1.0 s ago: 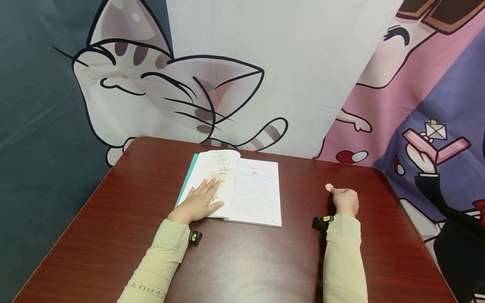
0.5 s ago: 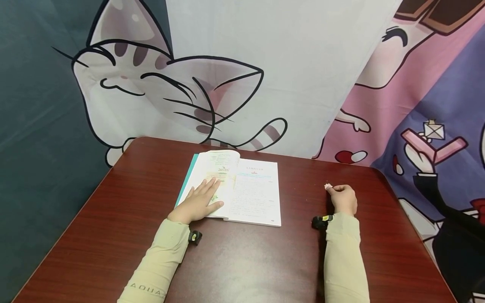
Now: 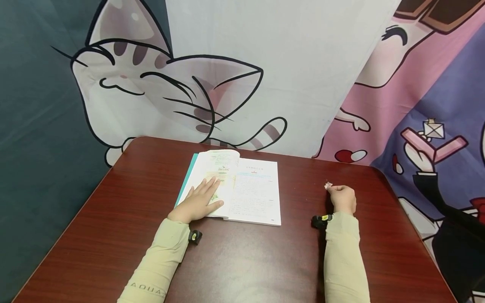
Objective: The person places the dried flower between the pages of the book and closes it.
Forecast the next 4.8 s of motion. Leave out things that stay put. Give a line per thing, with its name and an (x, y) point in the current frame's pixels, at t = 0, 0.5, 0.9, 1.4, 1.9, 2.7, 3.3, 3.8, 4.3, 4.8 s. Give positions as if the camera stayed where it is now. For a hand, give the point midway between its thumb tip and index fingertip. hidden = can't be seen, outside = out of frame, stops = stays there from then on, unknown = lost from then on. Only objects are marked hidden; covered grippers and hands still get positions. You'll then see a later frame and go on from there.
small pink dried flower: (328, 185) (317, 184) (306, 181) (290, 174) (272, 171) (257, 183) stops
right hand: (331, 191) (320, 187) (309, 184) (293, 176) (273, 173) (258, 183) (258, 185) (256, 182) (227, 198) (226, 201)

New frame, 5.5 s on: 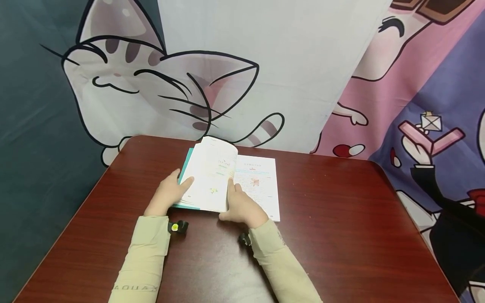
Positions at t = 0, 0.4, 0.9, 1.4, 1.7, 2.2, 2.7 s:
paperback storybook: (229, 182) (232, 178) (243, 180) (249, 180) (252, 184) stops
left hand: (183, 172) (196, 163) (226, 177) (241, 192) (246, 202) (245, 209) (245, 209)
right hand: (224, 197) (232, 174) (249, 161) (266, 165) (270, 177) (265, 193) (264, 193)

